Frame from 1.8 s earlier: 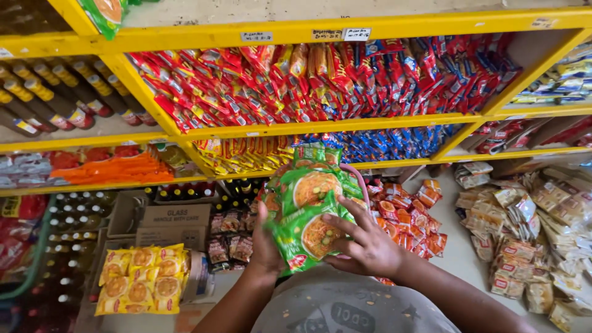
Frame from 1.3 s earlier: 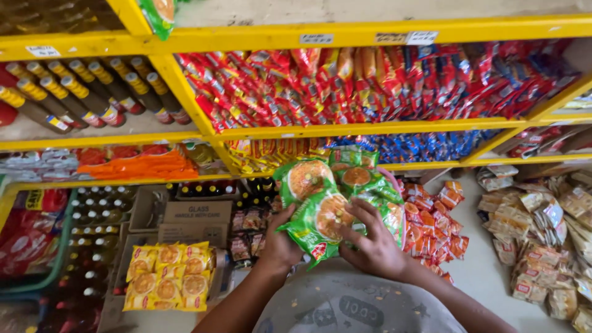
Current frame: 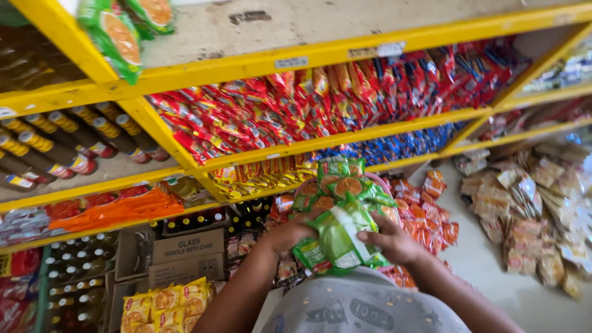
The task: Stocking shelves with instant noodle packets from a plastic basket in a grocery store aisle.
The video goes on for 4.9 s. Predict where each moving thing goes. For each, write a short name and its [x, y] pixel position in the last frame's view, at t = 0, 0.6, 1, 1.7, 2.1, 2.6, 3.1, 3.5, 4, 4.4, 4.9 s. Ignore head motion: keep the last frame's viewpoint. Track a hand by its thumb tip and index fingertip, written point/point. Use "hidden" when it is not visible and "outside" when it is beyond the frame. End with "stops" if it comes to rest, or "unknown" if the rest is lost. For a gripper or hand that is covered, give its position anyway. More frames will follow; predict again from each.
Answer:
green instant noodle packet: [310, 252] [303, 157] [234, 54] [161, 12] outside outside stops
green instant noodle packet: [346, 235] [343, 185] [390, 205] [371, 212] [328, 155] outside outside outside hidden hidden hidden
left hand: [320, 236]/[334, 214] [313, 189]/[306, 157] [218, 75]/[189, 40] outside [214, 32]/[196, 12] [216, 35]/[198, 20] [218, 42]/[196, 11] [218, 43]/[195, 13] [201, 59]/[190, 55] [193, 52]/[192, 61] [194, 50]/[196, 38]
right hand: [362, 233]/[355, 213] [358, 194]/[343, 181] [397, 220]/[391, 204] [376, 231]/[375, 222] [338, 170]/[340, 172] [228, 8]/outside [200, 24]/[200, 1] [198, 17]/[192, 4] unknown

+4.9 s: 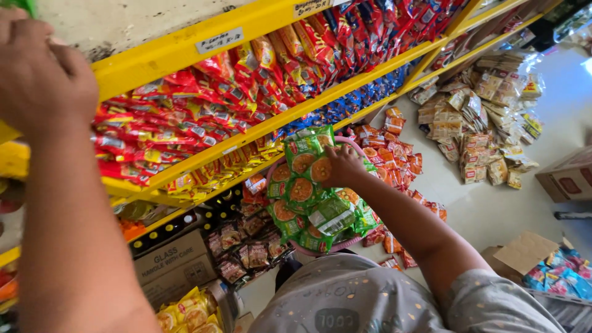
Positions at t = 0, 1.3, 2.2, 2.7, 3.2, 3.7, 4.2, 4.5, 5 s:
green instant noodle packet: [321, 169] outside outside stops
green instant noodle packet: hidden hidden hidden hidden [345, 165] outside outside outside outside
left hand: [56, 64]/[49, 44] [13, 53]/outside [42, 65]/[9, 18] [102, 55]/[81, 26] [101, 37]/[78, 6] [70, 14]/outside [38, 15]/outside [32, 17]/outside [22, 21]/[1, 8]
right hand: [322, 188]/[326, 145] [41, 99]/outside [152, 130]/[113, 73] [336, 168]/[327, 149] [360, 171]/[350, 161] [231, 48]/outside outside outside outside

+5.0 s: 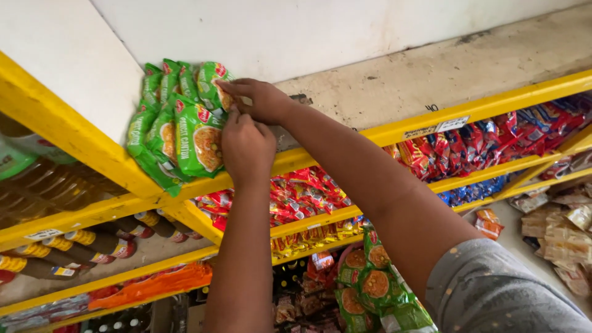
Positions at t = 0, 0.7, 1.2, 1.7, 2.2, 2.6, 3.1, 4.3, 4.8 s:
green instant noodle packet: [215, 86] hidden hidden hidden [230, 81] stops
green instant noodle packet: hidden [418, 276] [418, 276] [420, 257] [406, 262] [375, 252] [355, 246] [229, 118] [228, 111]
left hand: [256, 123]/[248, 116] [240, 125]/[237, 129] [333, 209]/[334, 214] [367, 283]/[370, 282] [378, 269]/[372, 254] [354, 256]/[348, 243] [342, 229]/[340, 192] [257, 136]/[247, 118] [253, 137]/[240, 125]
right hand: [233, 108]/[215, 79] [321, 172]/[321, 139] [410, 262]/[405, 239] [417, 267]/[409, 249] [406, 257]/[399, 243] [388, 256]/[389, 232] [364, 211]/[342, 198] [254, 164]/[250, 128] [317, 166]/[303, 134]

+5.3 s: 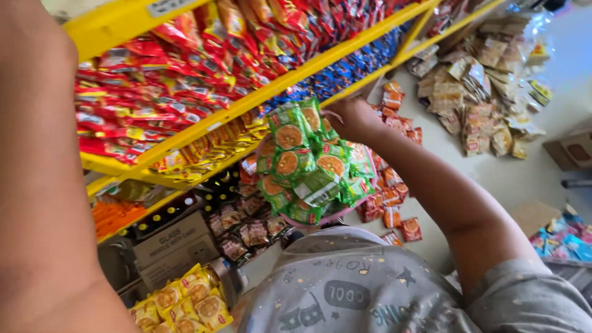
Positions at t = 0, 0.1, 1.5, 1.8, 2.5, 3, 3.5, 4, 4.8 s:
green instant noodle packet: hidden hidden [218, 41] outside outside outside hidden hidden hidden
green instant noodle packet: hidden hidden hidden hidden hidden hidden [287, 159] [292, 156] [296, 150]
right hand: [328, 118]/[322, 112] [338, 132]/[335, 130] [251, 71]/[258, 70] outside outside outside [295, 106]/[293, 97] [314, 163]/[314, 149] [314, 149]/[319, 140]

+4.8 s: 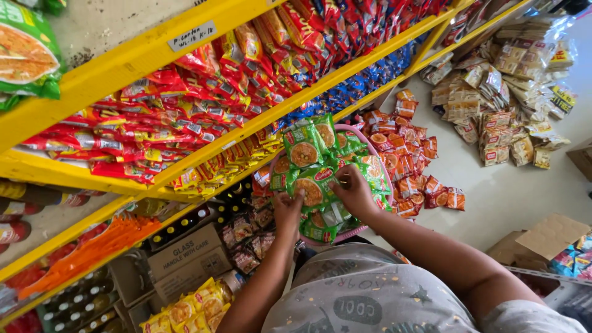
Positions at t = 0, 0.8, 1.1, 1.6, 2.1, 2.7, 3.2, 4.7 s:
green instant noodle packet: [313, 188] [303, 201] [287, 198] [189, 125] outside outside [1, 11] hidden
green instant noodle packet: hidden hidden hidden [337, 208] hidden hidden hidden [331, 191]
left hand: [301, 191]/[294, 194] [268, 199]/[276, 193] [256, 199]/[256, 189] [210, 136]/[204, 118] [17, 15]/outside [14, 9]/outside [11, 6]/outside [135, 5]/outside
right hand: [331, 186]/[336, 176] [341, 172]/[340, 173] [319, 176]/[318, 166] [231, 106]/[233, 60] [67, 92]/[29, 15] [79, 96]/[43, 29] [98, 101]/[52, 47] [327, 213]/[331, 171]

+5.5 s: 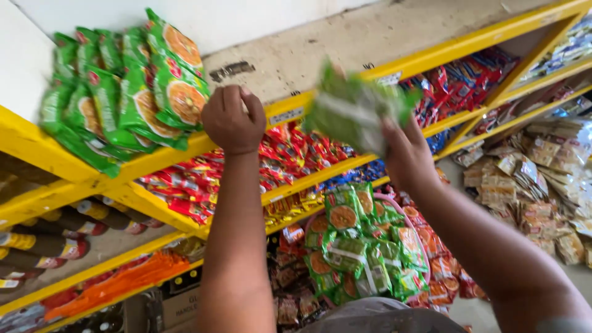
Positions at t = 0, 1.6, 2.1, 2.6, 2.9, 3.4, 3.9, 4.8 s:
green instant noodle packet: [356, 111] [185, 53] hidden hidden hidden [191, 42] [191, 42] hidden
green instant noodle packet: [342, 211] [342, 211] [342, 211] [342, 211] [344, 214] [339, 208] [245, 51] [213, 86]
left hand: [247, 89]/[244, 98] [212, 114]/[207, 103] [222, 127]/[216, 109] [224, 117]/[213, 96] [224, 112]/[223, 98] [218, 99]/[213, 85] [224, 109]/[194, 84] [223, 108]/[211, 84]
right hand: [382, 128]/[383, 109] [206, 96]/[207, 71] [243, 116]/[253, 112] [333, 208]/[322, 179] [349, 236]/[329, 197] [344, 230]/[324, 194] [257, 85]/[245, 6] [245, 130]/[228, 95]

